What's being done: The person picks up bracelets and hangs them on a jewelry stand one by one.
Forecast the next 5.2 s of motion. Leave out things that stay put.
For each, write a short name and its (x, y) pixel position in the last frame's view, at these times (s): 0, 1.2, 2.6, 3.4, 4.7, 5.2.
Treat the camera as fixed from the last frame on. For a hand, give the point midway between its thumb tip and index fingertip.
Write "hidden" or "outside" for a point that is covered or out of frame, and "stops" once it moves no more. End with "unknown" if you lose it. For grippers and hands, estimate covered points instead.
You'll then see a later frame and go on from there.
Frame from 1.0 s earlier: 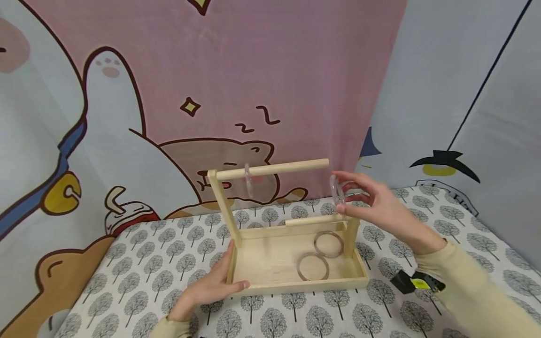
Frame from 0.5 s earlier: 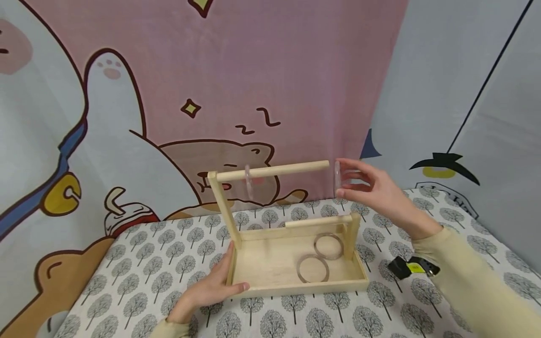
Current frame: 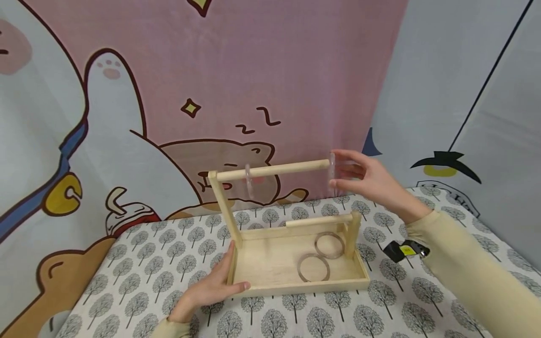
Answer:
translucent pink bangle: (332, 173) (304, 164) (274, 175) stops
left hand: (246, 260) (246, 260) (246, 261) (246, 260) (259, 261) (272, 261)
right hand: (337, 167) (309, 161) (279, 173) (282, 176) (350, 179) (363, 195)

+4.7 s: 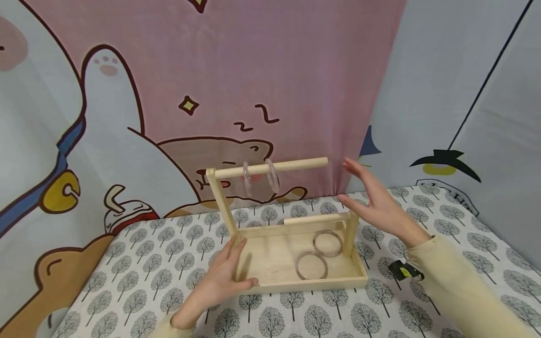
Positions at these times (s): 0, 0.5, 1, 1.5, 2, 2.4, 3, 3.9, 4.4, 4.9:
translucent pink bangle: (311, 267) (311, 267) (311, 267) (311, 267) (311, 267) (311, 267) (311, 267) (310, 267) (309, 268) (296, 267)
left hand: (257, 259) (270, 259) (286, 257) (303, 259) (314, 260) (318, 267) (317, 267) (311, 267) (314, 268) (301, 267)
right hand: (348, 178) (361, 193) (364, 218) (361, 243) (356, 254) stops

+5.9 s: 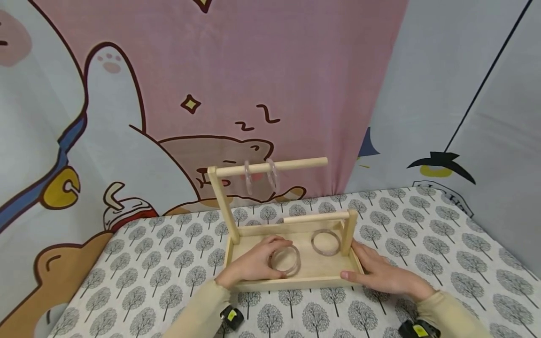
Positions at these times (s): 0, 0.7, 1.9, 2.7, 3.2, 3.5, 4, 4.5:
translucent pink bangle: (286, 260) (280, 253) (279, 230) (292, 228) (301, 225) (307, 223) (317, 216) (326, 222)
left hand: (295, 261) (287, 246) (286, 229) (298, 225) (308, 223) (313, 220) (323, 214) (330, 221)

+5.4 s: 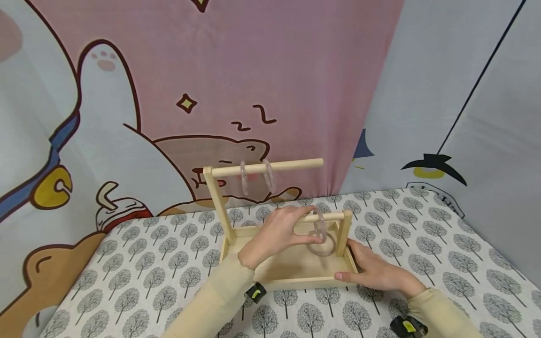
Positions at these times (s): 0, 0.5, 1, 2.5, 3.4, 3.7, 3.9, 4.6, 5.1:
translucent pink bangle: (321, 243) (321, 243) (321, 243) (321, 243) (321, 243) (321, 243) (321, 243) (320, 244) (306, 245)
left hand: (326, 226) (325, 223) (312, 215) (299, 224) (329, 232) (331, 232) (334, 238) (320, 254) (301, 255)

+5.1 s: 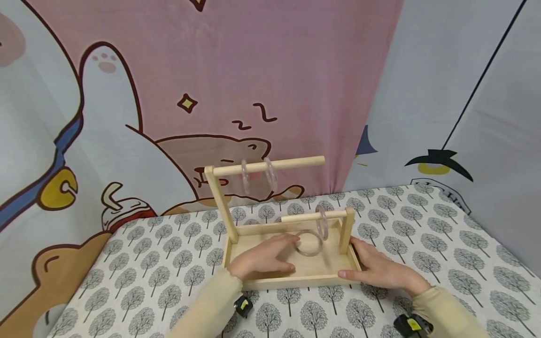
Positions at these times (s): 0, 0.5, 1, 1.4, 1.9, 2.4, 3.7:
translucent pink bangle: (309, 243) (290, 250) (290, 251) (289, 251) (280, 256) (279, 255) (275, 232)
left hand: (303, 253) (290, 251) (298, 251) (299, 251) (291, 256) (289, 249) (282, 230)

